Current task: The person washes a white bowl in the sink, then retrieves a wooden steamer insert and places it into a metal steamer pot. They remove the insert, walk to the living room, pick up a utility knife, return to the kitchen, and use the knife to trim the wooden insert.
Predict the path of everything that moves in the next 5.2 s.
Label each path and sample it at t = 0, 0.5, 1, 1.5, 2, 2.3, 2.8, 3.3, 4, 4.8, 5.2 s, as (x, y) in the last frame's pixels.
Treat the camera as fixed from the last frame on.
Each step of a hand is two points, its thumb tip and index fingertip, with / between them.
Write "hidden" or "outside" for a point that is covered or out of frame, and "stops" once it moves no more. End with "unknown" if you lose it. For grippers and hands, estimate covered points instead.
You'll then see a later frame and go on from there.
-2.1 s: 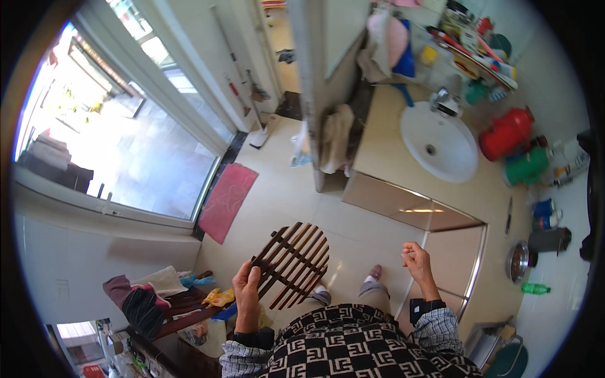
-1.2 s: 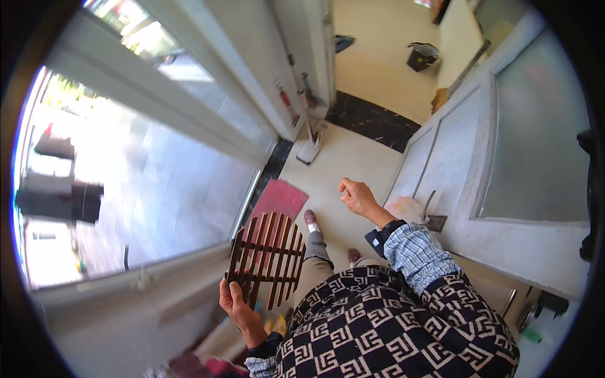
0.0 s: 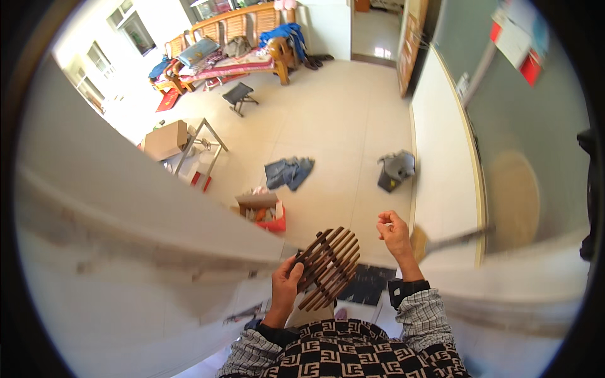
round slatted wooden steamer insert: (326, 267) (289, 123) (280, 71) (263, 44) (258, 29) (253, 24) (247, 28) (228, 50) (198, 86) (171, 110) (172, 112)
left hand: (300, 264)/(303, 255) (269, 125)/(271, 125) (263, 75)/(263, 77) (249, 46)/(250, 47) (246, 29)/(247, 30) (247, 25)/(247, 28) (243, 30)/(241, 33) (226, 51)/(225, 55) (200, 80)/(199, 84) (168, 107)/(169, 111) (165, 105)/(170, 110)
right hand: (379, 225)/(380, 218) (415, 225)/(416, 225) (377, 92)/(376, 90) (350, 63)/(352, 65) (330, 45)/(331, 45) (295, 19)/(294, 21) (281, 24)/(282, 25) (243, 48)/(243, 49) (191, 85)/(191, 88) (150, 123)/(152, 123) (144, 142)/(144, 151)

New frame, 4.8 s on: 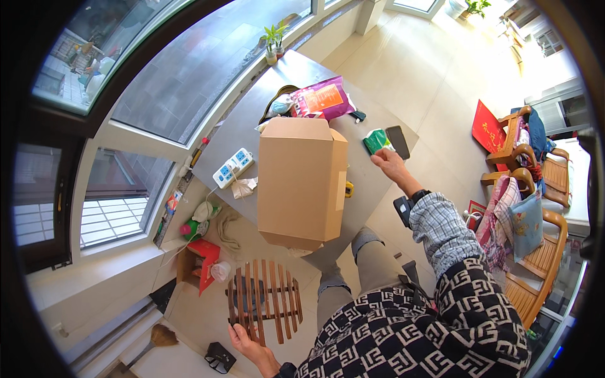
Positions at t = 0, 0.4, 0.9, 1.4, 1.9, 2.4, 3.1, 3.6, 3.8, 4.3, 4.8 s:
round slatted wooden steamer insert: (265, 301) (279, 288) (284, 275) (288, 280) (294, 281) (299, 274) (298, 267) (294, 274) (293, 257) (273, 243) (283, 258)
brown cardboard box: (301, 181) (301, 177) (312, 189) (316, 179) stops
purple and orange snack bag: (322, 100) (322, 100) (322, 100) (322, 100) (306, 75) (309, 66) (314, 74) (329, 99) stops
left hand: (234, 323)/(235, 315) (252, 315)/(249, 312) (258, 317)/(261, 297) (263, 307)/(263, 306) (271, 314)/(272, 308) (277, 303)/(279, 299) (272, 294)/(275, 293) (275, 302)/(273, 300) (270, 279)/(269, 276) (243, 270)/(248, 261) (248, 278)/(247, 266)
right hand: (370, 156)/(375, 157) (315, 139)/(314, 123) (344, 163)/(342, 153) (351, 117)/(356, 116) (312, 66)/(311, 69) (324, 68)/(321, 67) (337, 89)/(329, 88) (353, 116)/(354, 117) (339, 128)/(341, 131) (393, 178)/(392, 180) (404, 264)/(403, 264)

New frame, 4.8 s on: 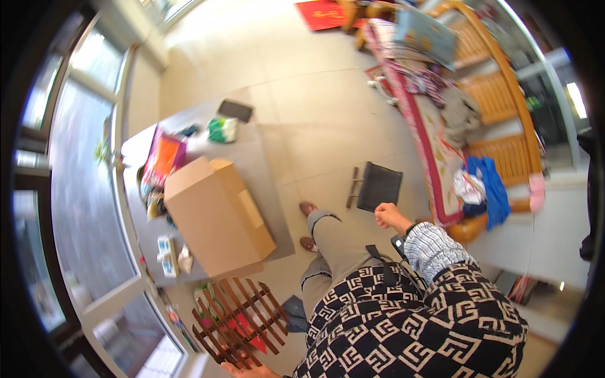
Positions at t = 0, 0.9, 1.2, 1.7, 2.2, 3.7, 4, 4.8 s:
round slatted wooden steamer insert: (240, 321) (428, 299) (465, 262) (514, 215) (518, 204) (515, 202) (513, 205) (501, 212)
blue jacket with gray trim: hidden (509, 195) (509, 195) (509, 195) (509, 195) (517, 189) (518, 191) (498, 189)
left hand: (221, 362)/(219, 349) (413, 322)/(407, 311) (468, 276)/(458, 265) (518, 203)/(515, 199) (528, 199)/(522, 193) (525, 205)/(520, 202) (521, 210)/(517, 207) (506, 222)/(502, 218)
right hand: (377, 214)/(375, 214) (465, 315)/(465, 315) (484, 281)/(482, 278) (486, 287)/(483, 287) (513, 229)/(512, 228) (527, 202)/(526, 200) (533, 201)/(531, 199) (515, 209)/(510, 210)

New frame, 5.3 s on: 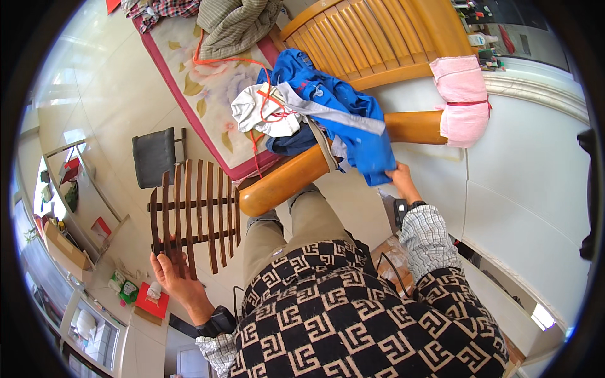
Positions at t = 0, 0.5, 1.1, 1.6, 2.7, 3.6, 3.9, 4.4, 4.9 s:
round slatted wooden steamer insert: (195, 217) (204, 227) (214, 207) (212, 205) (218, 206) (213, 183) (208, 159) (223, 119) (210, 136)
blue jacket with gray trim: (340, 113) (323, 100) (346, 103) (347, 104) (339, 111) (330, 110) stops
left hand: (159, 254)/(158, 245) (173, 263)/(172, 255) (179, 244)/(178, 236) (178, 239)/(178, 232) (188, 242)/(188, 233) (176, 218)/(167, 211) (161, 195)/(152, 185) (162, 143)/(156, 137) (154, 178)/(153, 164)
right hand: (386, 171)/(384, 162) (285, 125)/(288, 109) (385, 81)/(374, 76) (377, 68)/(375, 68) (326, 94)/(327, 94) (327, 79)/(324, 79) (373, 63)/(368, 63) (459, 36)/(459, 31) (458, 28)/(456, 30)

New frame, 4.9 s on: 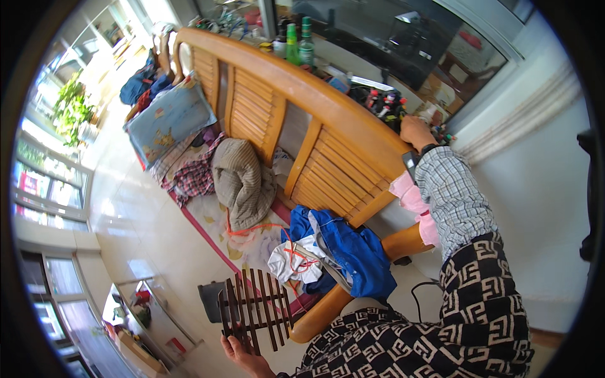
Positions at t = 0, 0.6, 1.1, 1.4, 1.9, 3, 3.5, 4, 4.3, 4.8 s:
round slatted wooden steamer insert: (255, 310) (249, 336) (248, 346) (249, 364) outside outside outside outside outside hidden
yellow and black utility knife: (400, 115) (404, 111) (416, 117) (420, 101) (328, 248) outside outside hidden hidden hidden
left hand: (229, 335)/(226, 327) (237, 358)/(233, 351) (239, 366)/(236, 358) outside/(239, 375) outside outside outside outside unknown
right hand: (405, 126)/(406, 127) (413, 114)/(418, 114) (411, 102)/(419, 98) (412, 91)/(424, 89) (338, 197)/(346, 199) outside outside outside outside unknown

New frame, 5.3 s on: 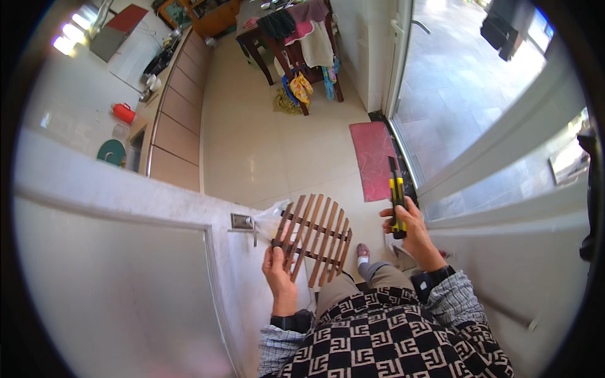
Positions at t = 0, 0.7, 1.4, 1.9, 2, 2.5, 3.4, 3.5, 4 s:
round slatted wooden steamer insert: (313, 239) (265, 104) (231, 96) (190, 96) (188, 91) (182, 71) (189, 36) (190, 34) (196, 25)
yellow and black utility knife: (397, 198) (360, 72) (279, 52) (238, 50) (240, 47) (220, 35) (225, 17) (226, 15) (215, 10)
left hand: (275, 247)/(279, 242) (241, 108)/(243, 110) (210, 104)/(211, 107) (175, 103)/(176, 105) (174, 98)/(175, 100) (169, 77)/(170, 77) (181, 39)/(182, 40) (183, 37)/(184, 38) (190, 26)/(190, 28)
right hand: (397, 206)/(392, 201) (358, 72)/(357, 76) (278, 53)/(279, 57) (236, 51)/(238, 54) (238, 48)/(240, 50) (218, 35)/(220, 38) (223, 18)/(225, 19) (224, 16)/(225, 17) (213, 11)/(215, 11)

